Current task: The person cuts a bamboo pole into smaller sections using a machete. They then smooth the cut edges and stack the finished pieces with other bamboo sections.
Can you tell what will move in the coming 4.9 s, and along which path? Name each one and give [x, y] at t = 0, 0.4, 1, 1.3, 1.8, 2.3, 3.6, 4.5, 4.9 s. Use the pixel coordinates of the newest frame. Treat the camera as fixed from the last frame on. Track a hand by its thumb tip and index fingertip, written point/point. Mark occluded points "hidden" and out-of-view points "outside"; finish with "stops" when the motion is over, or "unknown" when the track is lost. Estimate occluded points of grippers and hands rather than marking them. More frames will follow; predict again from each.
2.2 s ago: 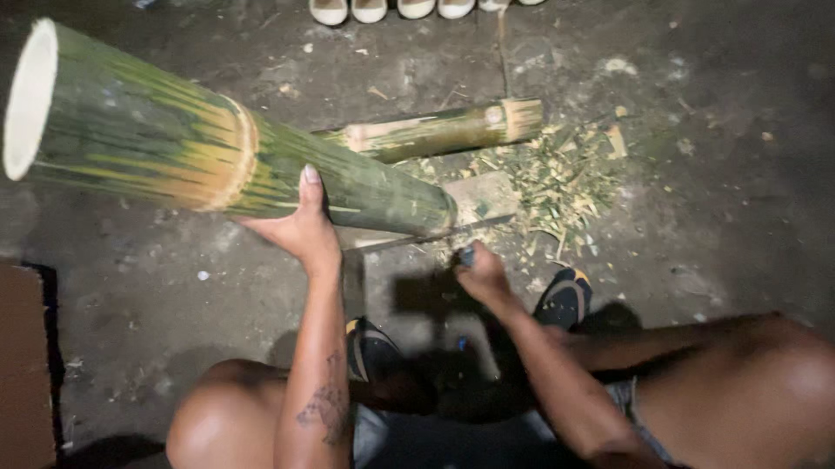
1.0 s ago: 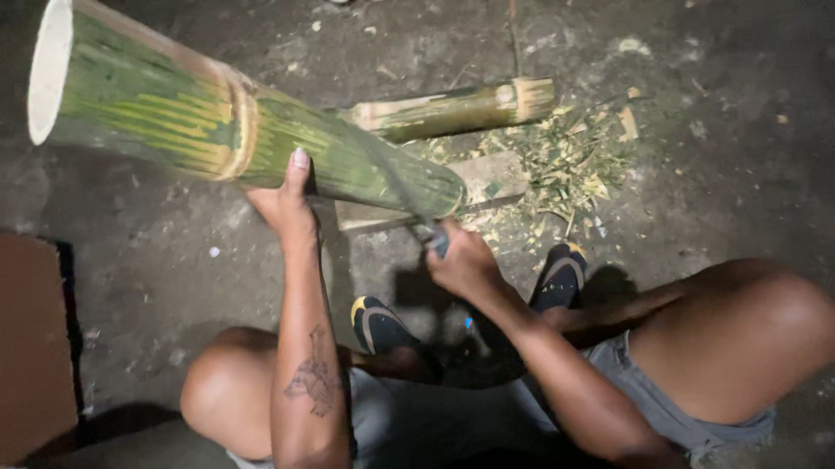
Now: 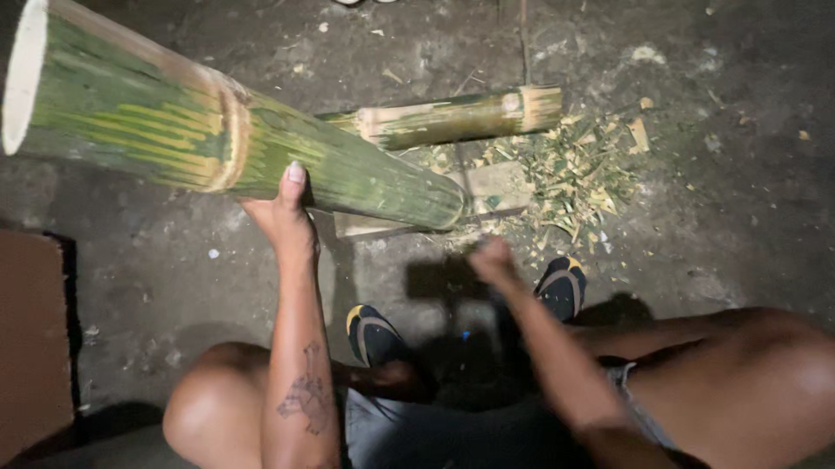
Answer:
green bamboo section with yellow streaks: [241, 137] [242, 139] [238, 139] [236, 135] [249, 131] [258, 124] [236, 133] [231, 127] [236, 137]
machete with dark handle: [472, 208] [392, 202] [452, 235] [400, 191] [454, 215] [422, 223] [403, 205] [409, 193] [419, 193]
left hand: [296, 173]/[247, 156] [295, 162]/[235, 158] [283, 153]/[208, 162] [289, 152]/[210, 160] [302, 166]/[253, 134] [310, 170]/[273, 137] [294, 169]/[247, 148] stops
right hand: [461, 249]/[476, 253] [436, 270]/[445, 258] [449, 249]/[458, 237] [432, 264]/[439, 254] [462, 269]/[469, 261] [441, 266]/[447, 253] [433, 269]/[438, 241] [441, 262]/[448, 253] [447, 254]/[455, 235]

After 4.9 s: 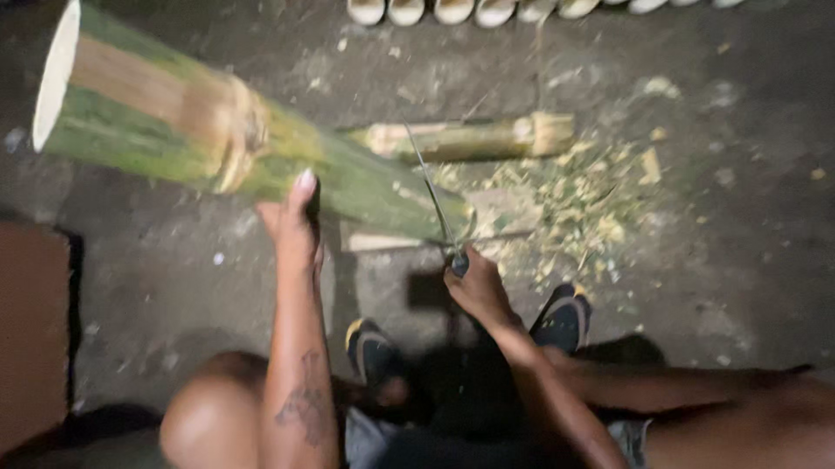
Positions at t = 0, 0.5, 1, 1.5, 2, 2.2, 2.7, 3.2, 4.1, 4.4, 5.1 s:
green bamboo section with yellow streaks: [254, 137] [242, 146] [248, 145] [253, 124] [264, 140] [261, 126] [256, 132] [249, 127] [251, 129] [247, 126] [262, 116]
machete with dark handle: [433, 202] [410, 218] [413, 196] [478, 217] [468, 201] [425, 197] [417, 187] [400, 205] [420, 189] [470, 223] [471, 215]
left hand: [306, 177]/[267, 150] [293, 171]/[248, 157] [303, 162]/[239, 160] [316, 183]/[281, 148] [329, 200]/[294, 145] [327, 193]/[292, 144] [317, 198]/[286, 153] [321, 183]/[275, 143] [319, 177]/[276, 143] [312, 163]/[256, 148] [338, 178]/[297, 142]
right hand: [457, 267]/[467, 248] [438, 290]/[450, 270] [444, 275]/[452, 261] [472, 269]/[479, 263] [464, 261]/[467, 257] [448, 273]/[451, 263] [454, 270]/[457, 253] [433, 280]/[442, 263] [450, 271]/[458, 255] [469, 262]/[473, 258] [470, 271]/[474, 268]

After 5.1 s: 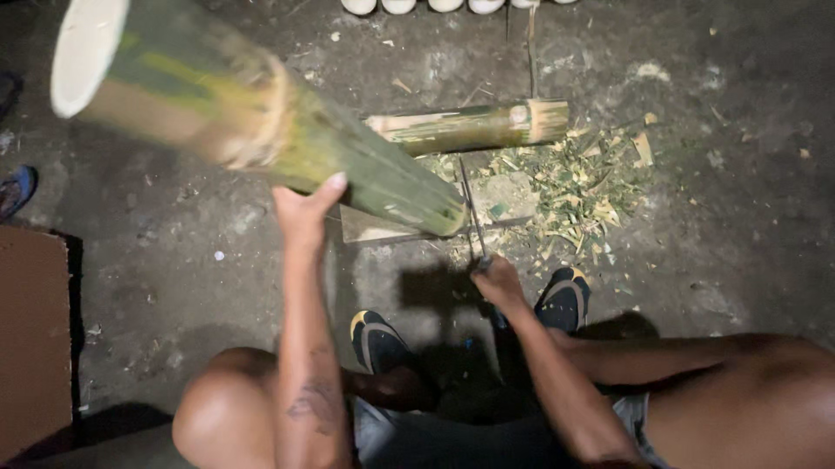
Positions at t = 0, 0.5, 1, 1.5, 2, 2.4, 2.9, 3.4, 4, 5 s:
green bamboo section with yellow streaks: [267, 120] [274, 144] [283, 135] [271, 141] [239, 147] [242, 126] [274, 116] [275, 123] [253, 124] [260, 117]
machete with dark handle: [471, 215] [468, 199] [470, 219] [470, 215] [463, 223] [473, 203] [479, 225] [457, 195] [454, 234] [470, 245]
left hand: [342, 178]/[301, 145] [345, 201]/[311, 163] [354, 194]/[320, 156] [347, 191]/[314, 157] [320, 180]/[265, 157] [324, 176]/[281, 151] [332, 170]/[286, 134] [334, 176]/[291, 136] [312, 167]/[265, 136] [310, 166]/[264, 136]
right hand: [471, 270]/[475, 268] [461, 252]/[464, 253] [464, 255]/[471, 249] [472, 269]/[475, 266] [465, 272]/[473, 259] [472, 263]/[482, 271] [470, 251]/[485, 259] [458, 245]/[467, 244] [454, 261]/[470, 247] [471, 271]/[482, 273]

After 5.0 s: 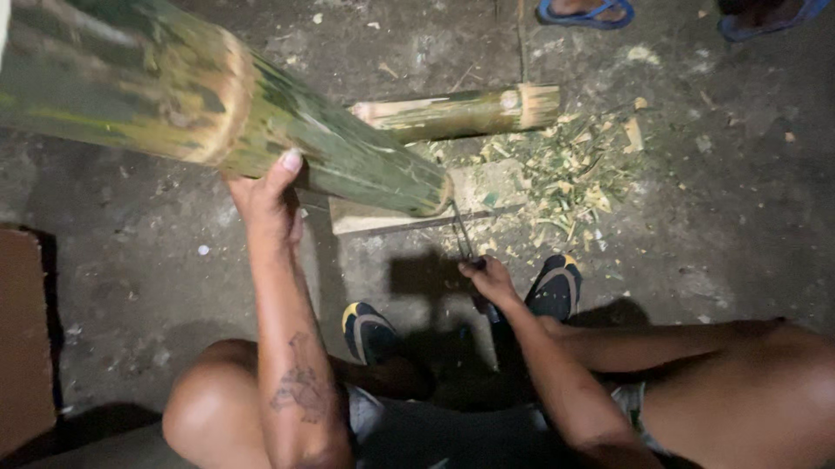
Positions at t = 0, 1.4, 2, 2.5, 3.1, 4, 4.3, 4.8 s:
green bamboo section with yellow streaks: [235, 104] [268, 94] [271, 102] [269, 108] [253, 109] [250, 92] [246, 95] [216, 100]
machete with dark handle: [462, 234] [429, 155] [456, 214] [459, 220] [470, 208] [447, 174] [397, 160] [397, 204]
left hand: [293, 159]/[241, 125] [343, 185]/[311, 128] [325, 180]/[287, 125] [314, 188]/[287, 124] [297, 183]/[275, 123] [326, 158]/[283, 120] [324, 160]/[280, 124] [297, 147]/[247, 128]
right hand: [463, 262]/[474, 263] [445, 246]/[458, 230] [452, 245]/[464, 228] [453, 244]/[461, 232] [474, 253]/[483, 244] [447, 235]/[455, 227] [427, 258]/[437, 246] [425, 262]/[434, 244]

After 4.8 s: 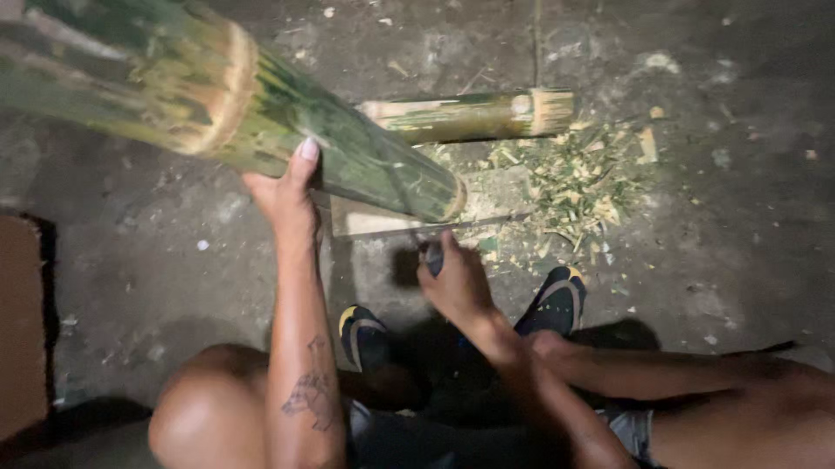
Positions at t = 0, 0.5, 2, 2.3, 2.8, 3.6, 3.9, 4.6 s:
green bamboo section with yellow streaks: [235, 98] [229, 97] [253, 14] [334, 6] [470, 27] [464, 34] outside outside
machete with dark handle: [407, 208] [419, 180] [529, 195] [604, 113] [591, 88] stops
left hand: [312, 148]/[261, 126] [308, 150]/[253, 128] [362, 81]/[308, 82] [342, 32]/[339, 48] [446, 22]/[453, 45] [446, 52]/[417, 39] [567, 28]/[569, 11] outside
right hand: [431, 268]/[441, 250] [447, 255]/[457, 242] [518, 221]/[535, 221] [567, 169]/[589, 173] [623, 77]/[631, 71] outside outside [770, 28]/[776, 26]

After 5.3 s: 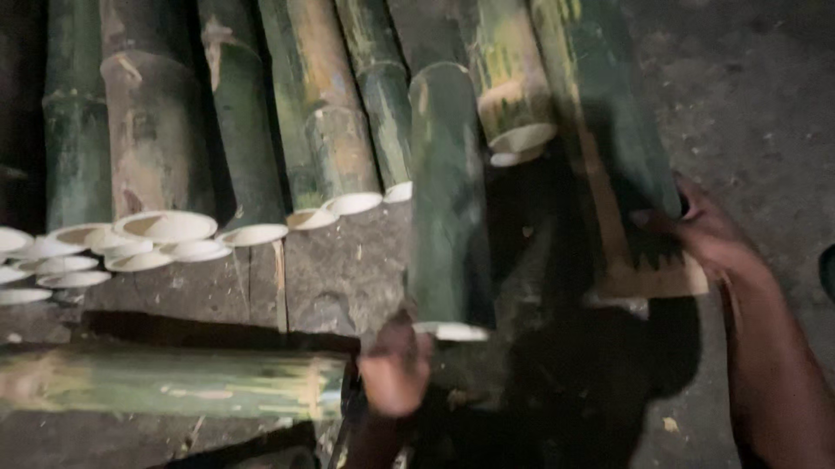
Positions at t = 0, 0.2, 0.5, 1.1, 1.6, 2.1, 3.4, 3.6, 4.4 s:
dark green bamboo section with tan stripe: [613, 143] [617, 143] [612, 153] [581, 175] [563, 169] [536, 213] stops
plain green bamboo tube: [446, 182] [462, 227] [499, 272] [512, 266] [447, 389] [399, 423] outside stops
slim green bamboo tube: [381, 85] [381, 85] [381, 85] [381, 85] [381, 85] [381, 85] [381, 85] [381, 85] [395, 100]
left hand: [417, 327]/[408, 310] [449, 408]/[438, 395] [497, 429]/[474, 415] [542, 294]/[482, 264] [432, 389]/[452, 390] outside/[401, 450] [336, 379]/[330, 363] [398, 311]/[398, 297] [432, 200]/[439, 222]
right hand: [631, 219]/[645, 177] [625, 225]/[658, 172] [620, 237]/[636, 190] [550, 257]/[625, 198] [553, 278]/[591, 233] [435, 380]/[461, 324] [330, 368]/[345, 356] [408, 294]/[407, 287] [422, 100]/[415, 109]

